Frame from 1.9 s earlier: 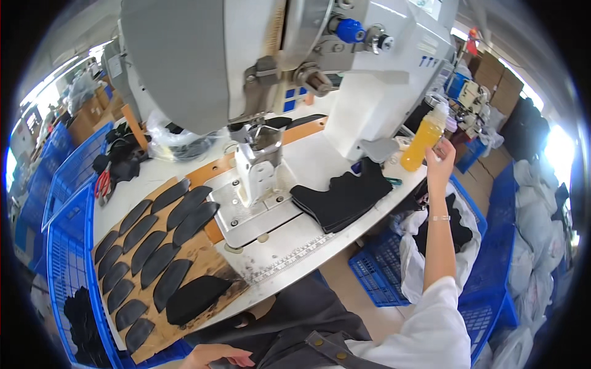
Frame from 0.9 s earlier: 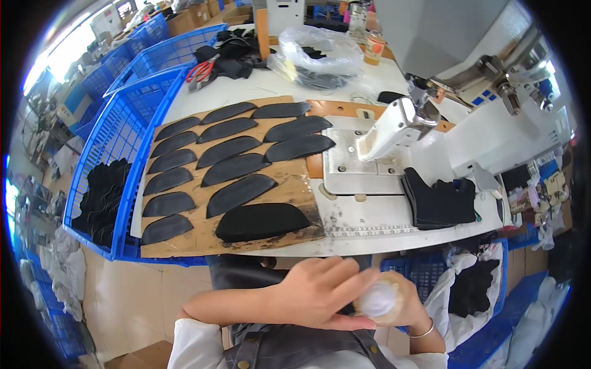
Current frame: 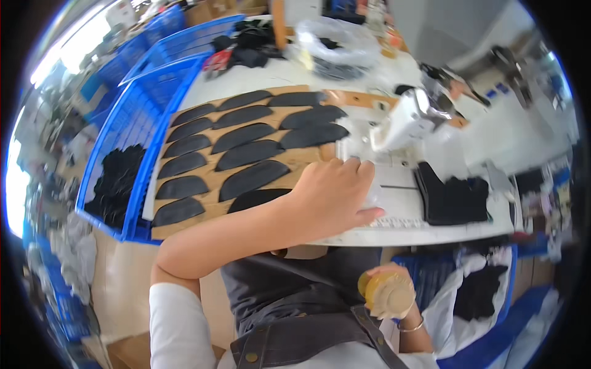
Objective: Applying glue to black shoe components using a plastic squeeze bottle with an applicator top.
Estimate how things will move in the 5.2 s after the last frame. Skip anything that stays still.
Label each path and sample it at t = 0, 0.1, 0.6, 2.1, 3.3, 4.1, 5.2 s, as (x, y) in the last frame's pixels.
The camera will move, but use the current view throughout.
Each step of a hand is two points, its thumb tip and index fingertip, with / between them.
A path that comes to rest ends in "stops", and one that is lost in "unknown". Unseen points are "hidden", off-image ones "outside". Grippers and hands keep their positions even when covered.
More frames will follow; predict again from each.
plastic bottle of yellow glue: (385, 292) (405, 281) (410, 273) (392, 205) (211, 178) (299, 159) (436, 214)
small translucent white bottle cap: (371, 195) (387, 204) (393, 198) stops
left hand: (376, 219)/(355, 190) (385, 219)/(375, 187) (379, 287)/(390, 230) (288, 240)/(273, 197) (267, 232)/(255, 228) (268, 231)/(256, 228) (270, 234)/(253, 213)
right hand: (371, 310)/(377, 274) (374, 307)/(387, 271) (374, 306)/(386, 267) (441, 229)/(409, 178) (257, 212)/(270, 155) (318, 185)/(338, 149) (468, 225)/(440, 184)

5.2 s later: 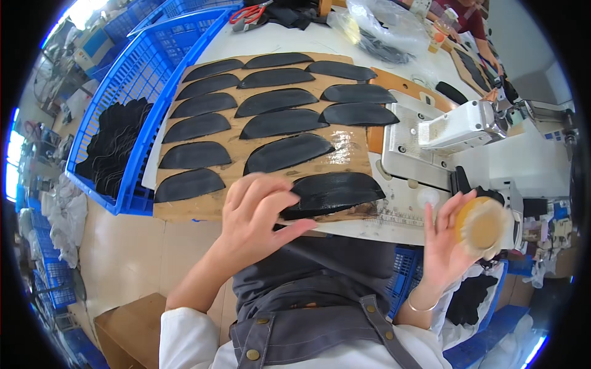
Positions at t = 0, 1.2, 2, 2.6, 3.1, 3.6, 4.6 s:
plastic bottle of yellow glue: (480, 226) (451, 229) (441, 209) (439, 208) (435, 202) stops
black curved shoe piece: (332, 191) (332, 191) (332, 191) (329, 188) (335, 190) (274, 149) (320, 12)
left hand: (303, 222)/(293, 198) (365, 209)/(375, 176) (368, 201)/(373, 177) (364, 193)/(376, 171) (360, 186)/(356, 180) (261, 149)/(248, 151) (309, 26)/(293, 36)
right hand: (495, 238)/(479, 194) (479, 243)/(464, 203) (469, 229)/(442, 181) (466, 224)/(440, 181) (463, 220)/(437, 178) (462, 219)/(434, 176) (460, 216)/(432, 176)

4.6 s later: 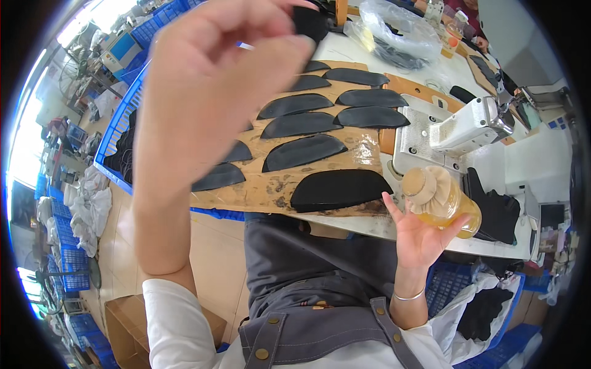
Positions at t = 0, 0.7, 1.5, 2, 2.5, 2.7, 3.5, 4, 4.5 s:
plastic bottle of yellow glue: (441, 201) (443, 200) (444, 199) (445, 199) (451, 205) (447, 203) (493, 210) (487, 212) (487, 212)
black curved shoe piece: (309, 25) (417, 130) (415, 136) (402, 140) (375, 147) (352, 174) (341, 184) stops
left hand: (288, 39)/(278, 48) (418, 142)/(411, 134) (420, 147)/(411, 140) (403, 143)/(394, 140) (374, 146)/(367, 144) (330, 165)/(322, 165) (300, 185)/(293, 185) (297, 192)/(291, 191) (297, 196)/(289, 196)

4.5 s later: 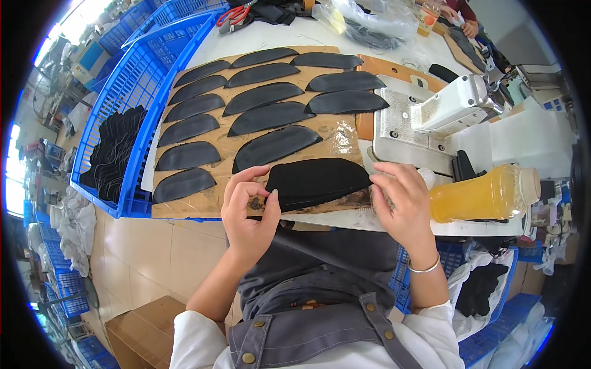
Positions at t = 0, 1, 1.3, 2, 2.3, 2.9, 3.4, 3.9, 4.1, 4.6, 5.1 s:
black curved shoe piece: (318, 180) (300, 180) (293, 179) (283, 169) (283, 172) (275, 173) (155, 129) (122, 122) (133, 97) (169, 38) (217, 70)
left hand: (273, 194)/(264, 196) (241, 192)/(233, 196) (235, 187)/(227, 191) (228, 172)/(219, 174) (228, 174)/(217, 176) (218, 174)/(208, 179) (137, 138)/(129, 147) (94, 110)/(97, 112) (111, 82)/(115, 83) (165, 43)/(161, 46) (220, 73)/(218, 71)
right hand: (379, 189)/(379, 179) (379, 190)/(379, 180) (363, 196)/(362, 185) (327, 189)/(343, 172) (323, 191)/(340, 175) (312, 194)/(339, 177) (343, 170)/(353, 155) (382, 222)/(383, 196) (387, 221)/(388, 198) (396, 223)/(396, 203) (399, 230)/(399, 213)

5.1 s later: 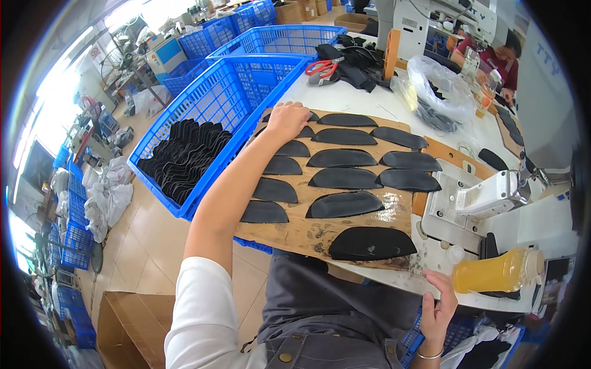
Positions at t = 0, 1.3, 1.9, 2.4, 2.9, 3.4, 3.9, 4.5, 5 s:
plastic bottle of yellow glue: (496, 273) (496, 273) (496, 273) (496, 273) (494, 271) (457, 297) (471, 312) (424, 239) (373, 218)
left hand: (305, 122)/(304, 120) (301, 127)/(296, 122) (320, 133)/(317, 121) (316, 241)/(323, 234) (364, 275)/(377, 272) (453, 325)/(468, 264) (469, 344)/(477, 276) (324, 259)/(331, 251) (327, 257)/(331, 248)
right hand: (426, 291)/(429, 278) (444, 311)/(447, 300) (443, 312)/(446, 301) (471, 312)/(471, 307) (462, 277)/(489, 261) (434, 290)/(471, 281) (465, 340)/(480, 293) (423, 254)/(439, 197) (338, 244)/(370, 189)

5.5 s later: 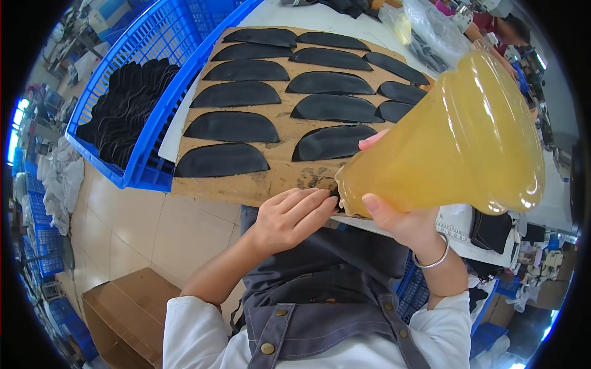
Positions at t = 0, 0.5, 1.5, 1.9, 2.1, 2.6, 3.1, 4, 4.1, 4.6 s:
plastic bottle of yellow glue: (440, 152) (462, 151) (499, 212) (491, 228) (493, 238) (485, 223) (484, 228) (474, 221) (473, 220) (467, 216)
black curved shoe piece: (336, 196) (336, 196) (336, 196) (336, 196) (336, 196) (336, 196) (336, 196) (351, 158) (365, 164) (191, 67)
left hand: (325, 211)/(331, 200) (329, 208)/(334, 198) (327, 207)/(330, 200) (370, 212)/(376, 185) (399, 214)/(416, 177) (399, 158)/(422, 83) (416, 203)/(423, 186) (355, 135)/(344, 132) (374, 151)/(364, 146) (131, 56)/(143, 43)
right hand: (350, 204)/(366, 142) (386, 188)/(405, 140) (449, 214)/(471, 179) (502, 243)/(495, 209) (503, 248)/(495, 212) (494, 238)/(486, 206) (493, 245)/(487, 208) unknown

